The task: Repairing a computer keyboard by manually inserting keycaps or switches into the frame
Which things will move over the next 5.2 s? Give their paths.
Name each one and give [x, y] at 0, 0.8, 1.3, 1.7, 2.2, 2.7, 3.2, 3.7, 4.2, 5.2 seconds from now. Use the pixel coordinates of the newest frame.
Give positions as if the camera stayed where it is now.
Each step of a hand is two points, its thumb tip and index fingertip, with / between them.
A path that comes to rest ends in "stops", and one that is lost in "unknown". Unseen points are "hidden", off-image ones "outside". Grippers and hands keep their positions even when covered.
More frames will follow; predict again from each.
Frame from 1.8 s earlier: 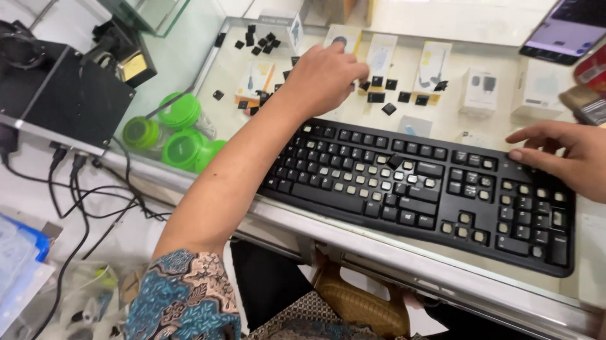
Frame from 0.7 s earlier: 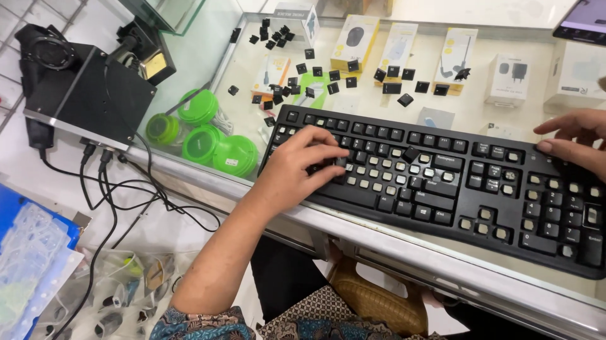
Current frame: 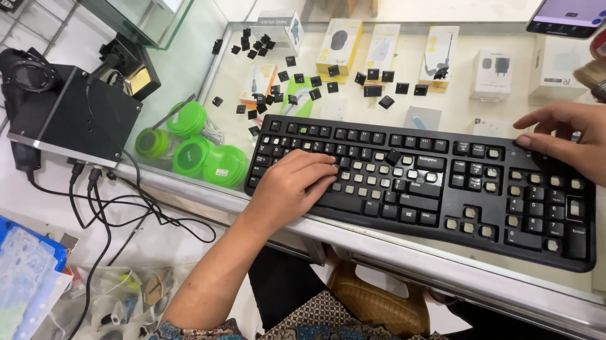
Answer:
black keycap: hidden hidden hidden hidden hidden hidden [261, 61] [260, 64] [270, 79] [292, 115]
left hand: [333, 176]/[335, 172] [331, 174]/[333, 169] [332, 174]/[334, 171] [329, 176]/[332, 176] [327, 179]/[330, 176] [245, 61]/[246, 49] [252, 54]/[256, 61] [248, 53]/[250, 63] [245, 55]/[253, 56] [286, 119]/[294, 118]
right hand: [520, 141]/[517, 128] [520, 139]/[517, 127] [520, 140]/[517, 127] [522, 142]/[517, 127] [522, 141]/[517, 126] [524, 137]/[518, 123] [531, 141]/[527, 126] [534, 141]/[529, 126] [536, 139]/[532, 125] [517, 140]/[511, 128]

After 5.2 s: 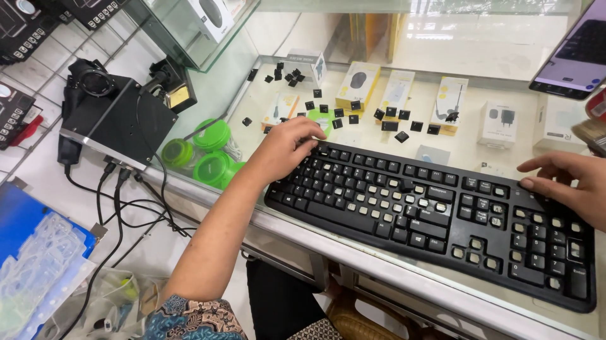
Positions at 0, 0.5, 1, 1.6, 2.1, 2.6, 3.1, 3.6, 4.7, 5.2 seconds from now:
left hand: [315, 142]/[322, 141] [324, 151]/[323, 146] [319, 151]/[325, 148] [322, 153]/[323, 152] [319, 153]/[323, 154] [312, 122]/[317, 120] [281, 76]/[286, 70] [292, 79]/[296, 80] [288, 92]/[292, 89] [288, 91]/[300, 86]
right hand: [526, 182]/[520, 171] [526, 182]/[521, 171] [527, 182]/[520, 172] [527, 182]/[521, 172] [525, 184]/[521, 172] [526, 184]/[521, 172] [536, 184]/[528, 174] [541, 182]/[533, 173] [530, 174]/[524, 171] [533, 174]/[524, 172]

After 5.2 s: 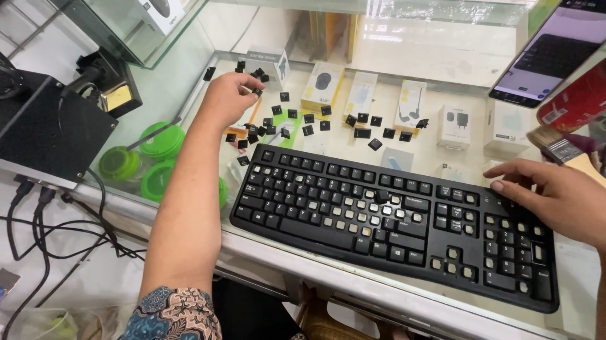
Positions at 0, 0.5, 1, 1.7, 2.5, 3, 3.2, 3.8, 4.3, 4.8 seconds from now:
black keycap: [258, 92] [257, 93] [257, 53] [259, 82] [262, 83] [266, 89] [290, 94] [350, 206] [352, 211] hidden
left hand: [251, 96]/[264, 91] [252, 98]/[261, 93] [256, 62]/[260, 51] [259, 89]/[256, 79] [260, 92]/[260, 78] [264, 96]/[270, 84] [290, 109]/[297, 94] [350, 206]/[346, 197] [352, 207]/[350, 206] [340, 206]/[338, 216]
right hand: [497, 183]/[488, 180] [500, 184]/[491, 182] [503, 175]/[496, 163] [519, 114]/[539, 80] [491, 145]/[490, 137] [517, 161]/[508, 157] [516, 159]/[509, 155] [511, 162]/[508, 145] [510, 164]/[516, 131] [504, 168]/[509, 134]

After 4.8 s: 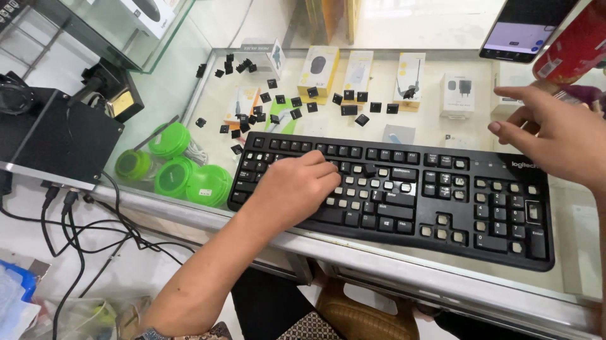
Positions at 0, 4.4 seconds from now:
left hand: [325, 177]/[324, 187] [237, 80]/[245, 73]

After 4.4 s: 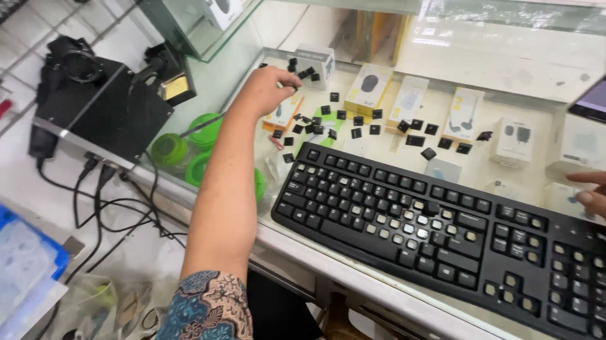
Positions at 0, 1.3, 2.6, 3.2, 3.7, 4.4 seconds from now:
black keycap: [296, 87] [298, 91] [389, 211] hidden hidden hidden
left hand: [292, 90]/[301, 84] [294, 94]/[296, 89] [362, 202]/[386, 205] [371, 210]/[388, 212] [370, 216]/[402, 208] [361, 240]/[388, 228]

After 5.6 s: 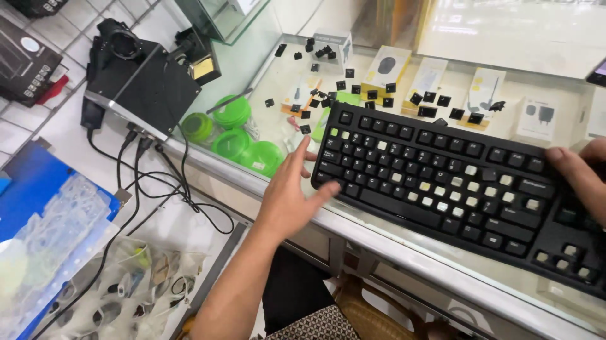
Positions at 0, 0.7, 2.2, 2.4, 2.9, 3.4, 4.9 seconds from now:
black computer keyboard: [483, 196] [512, 195] [491, 209] [479, 208] [481, 206] [481, 220] [464, 200]
black keycap: [489, 175] [489, 175] [575, 185] [568, 185] [564, 149] hidden [552, 152]
left hand: [331, 181]/[303, 134] [484, 178]/[491, 159] [338, 176]/[332, 150] [340, 175]/[334, 150] [341, 174]/[333, 151] [365, 217]/[320, 150] [442, 179]/[368, 108]
right hand: [554, 150]/[576, 181] [555, 150]/[584, 171] [565, 194]/[555, 175] [559, 195]/[555, 183] [563, 158]/[578, 138] [513, 221]/[531, 179] [537, 217]/[565, 164]

